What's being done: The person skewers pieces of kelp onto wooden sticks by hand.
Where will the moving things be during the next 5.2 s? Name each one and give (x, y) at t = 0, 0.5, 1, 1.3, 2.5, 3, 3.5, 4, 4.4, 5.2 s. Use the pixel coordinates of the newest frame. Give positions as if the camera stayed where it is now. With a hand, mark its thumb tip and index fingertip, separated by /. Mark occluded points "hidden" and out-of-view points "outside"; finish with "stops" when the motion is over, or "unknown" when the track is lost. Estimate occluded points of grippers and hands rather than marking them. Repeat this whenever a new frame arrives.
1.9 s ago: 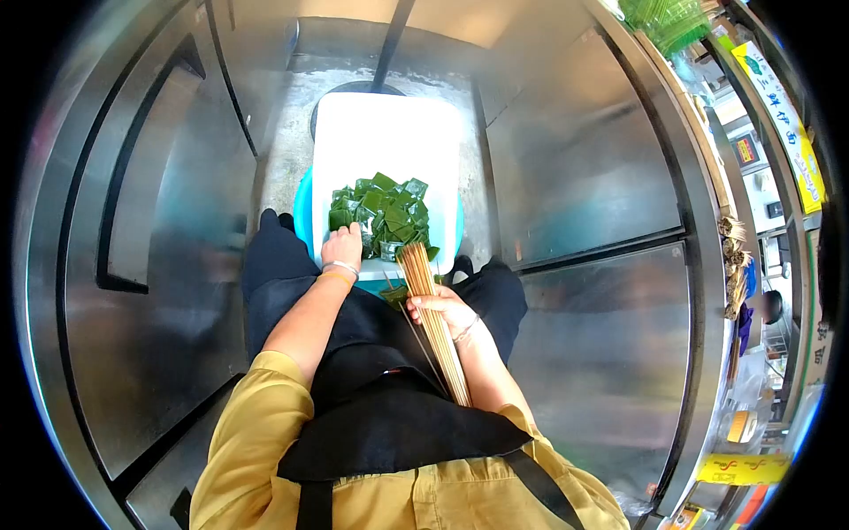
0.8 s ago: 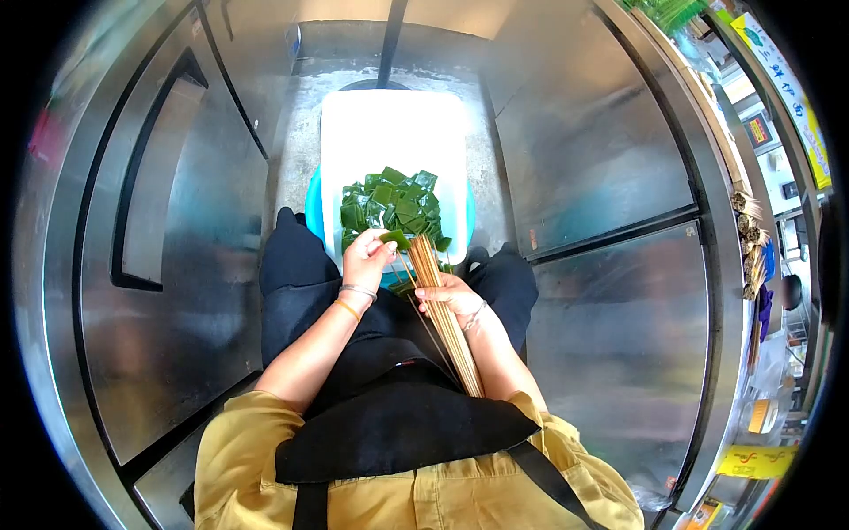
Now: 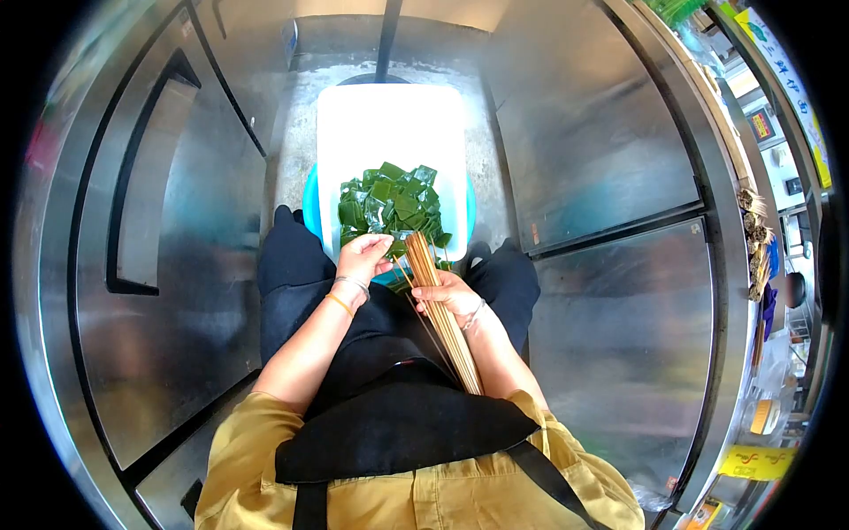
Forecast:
green kelp piece: (395, 248) (406, 268) (404, 263) (404, 264) (401, 262) (405, 262) (400, 255) (399, 257) stops
left hand: (388, 239)/(390, 238) (396, 258)/(400, 260) (393, 257)/(395, 252) (393, 255)/(394, 249) (388, 253)/(390, 247) (402, 270)/(396, 259) (395, 260)/(389, 250) (388, 251)/(386, 242) (386, 250)/(388, 240) (389, 255)/(391, 250)

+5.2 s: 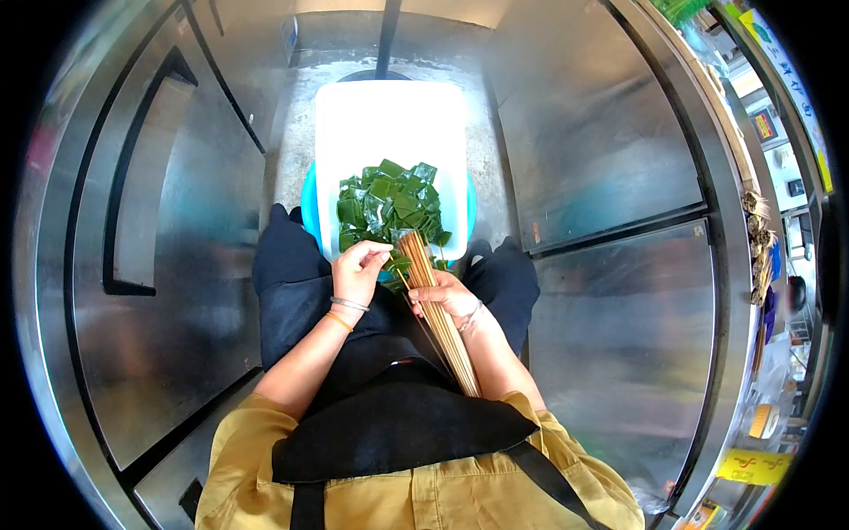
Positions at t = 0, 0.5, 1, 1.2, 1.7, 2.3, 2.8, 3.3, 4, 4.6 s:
green kelp piece: (397, 262) (410, 280) (397, 275) hidden hidden hidden hidden hidden hidden hidden
green kelp piece: hidden hidden hidden hidden hidden hidden (369, 241) (369, 236) (391, 232) (401, 240)
left hand: (387, 255)/(390, 249) (405, 277)/(396, 267) (408, 274)/(409, 269) (391, 268)/(390, 261) (414, 273)/(418, 265) (412, 254)/(404, 260) (379, 259)/(368, 250) (365, 237)/(363, 234) (390, 238)/(389, 227) (400, 245)/(399, 242)
right hand: (412, 295)/(413, 285) (416, 291)/(415, 277) (411, 294)/(404, 277) (424, 287)/(421, 279) (429, 285)/(419, 279) (426, 285)/(422, 279) (429, 286)/(425, 280) (426, 287)/(423, 280) stops

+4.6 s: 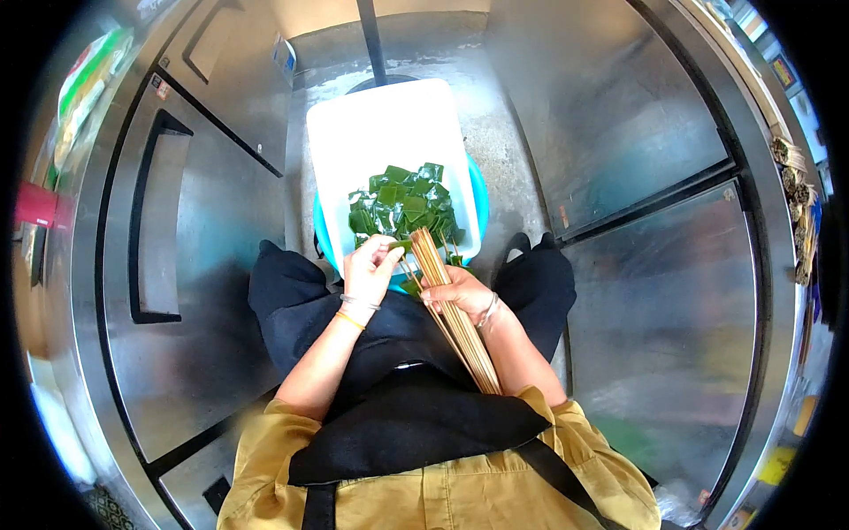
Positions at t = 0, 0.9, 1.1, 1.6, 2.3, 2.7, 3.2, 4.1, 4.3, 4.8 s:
bundle of wooden skewers: (452, 310) (450, 312) (449, 313) (448, 314) (444, 314) (444, 313) (451, 312) (453, 315) (450, 316) (435, 324)
green kelp piece: (401, 246) (395, 261) (394, 264) (399, 273) (393, 268) (394, 268) (417, 285) hidden hidden hidden
left hand: (400, 252)/(399, 249) (394, 250)/(398, 252) (390, 253)/(396, 256) (398, 262)/(404, 262) (387, 258)/(388, 252) (391, 262)/(391, 255) (414, 280)/(410, 269) (391, 265)/(379, 262) (387, 271)/(379, 264) (389, 236)/(392, 233)

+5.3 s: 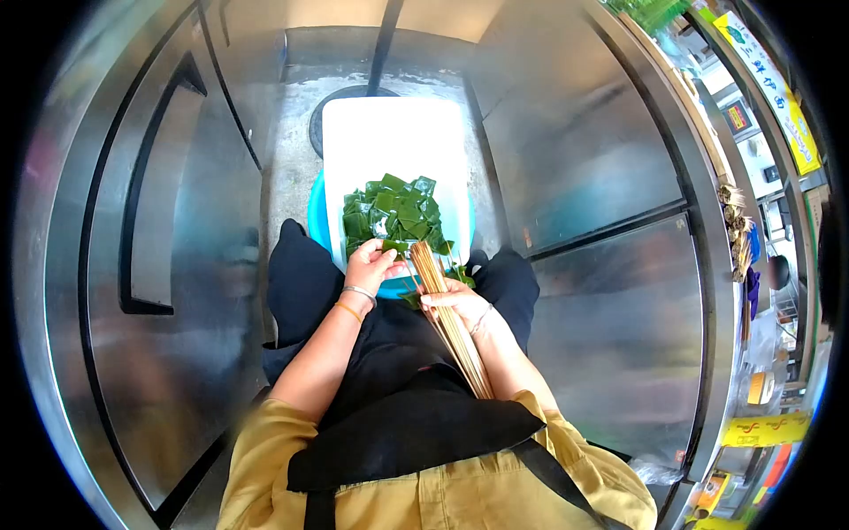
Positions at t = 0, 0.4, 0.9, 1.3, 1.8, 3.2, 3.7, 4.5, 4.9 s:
green kelp piece: (395, 248) (400, 248) (401, 260) (404, 268) (403, 266) (419, 293) hidden hidden hidden
left hand: (393, 251)/(394, 246) (397, 251)/(401, 248) (401, 263)/(400, 260) (402, 264)/(403, 263) (398, 259)/(396, 255) (414, 281)/(411, 281) (408, 276)/(405, 277) (366, 253)/(369, 251) (374, 242)/(375, 233)

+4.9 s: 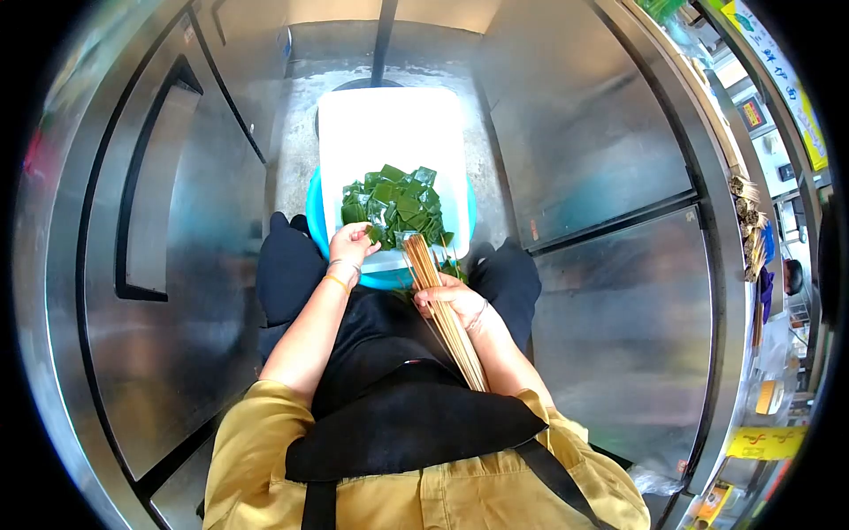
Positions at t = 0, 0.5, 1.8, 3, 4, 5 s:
green kelp piece: (373, 235) (366, 238) (388, 245) (395, 254) (396, 259) (405, 272)
left hand: (370, 233)/(371, 224) (379, 238)/(374, 232) (387, 246)/(384, 238) (390, 247)/(391, 242) (388, 255)/(389, 245) (407, 277)/(401, 269)

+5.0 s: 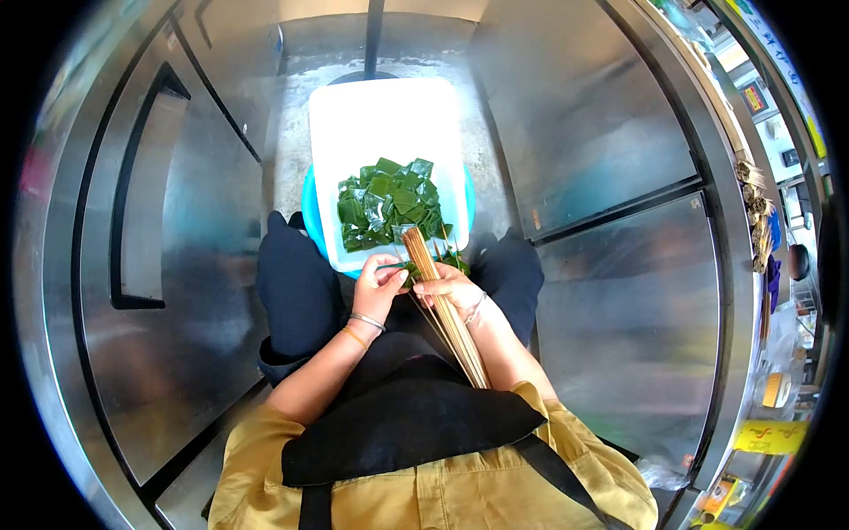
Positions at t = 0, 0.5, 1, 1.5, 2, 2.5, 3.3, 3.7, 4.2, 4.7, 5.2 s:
green kelp piece: (402, 268) (407, 277) (409, 287) (406, 278) hidden hidden hidden hidden hidden hidden hidden
left hand: (404, 272)/(398, 264) (405, 274)/(399, 270) (410, 279)/(405, 282) (410, 276)/(402, 285) (407, 257)/(405, 262) (395, 256)/(398, 265) (370, 251)/(361, 238) (372, 228)/(373, 225) (373, 237)/(375, 232) (378, 240)/(378, 238) (385, 242)/(381, 232)
right hand: (417, 290)/(417, 278) (416, 295)/(411, 278) (417, 304)/(415, 277) (416, 297)/(417, 278) (423, 293)/(418, 284) (424, 294)/(421, 288) (422, 296)/(422, 296) (429, 301)/(419, 291) stops

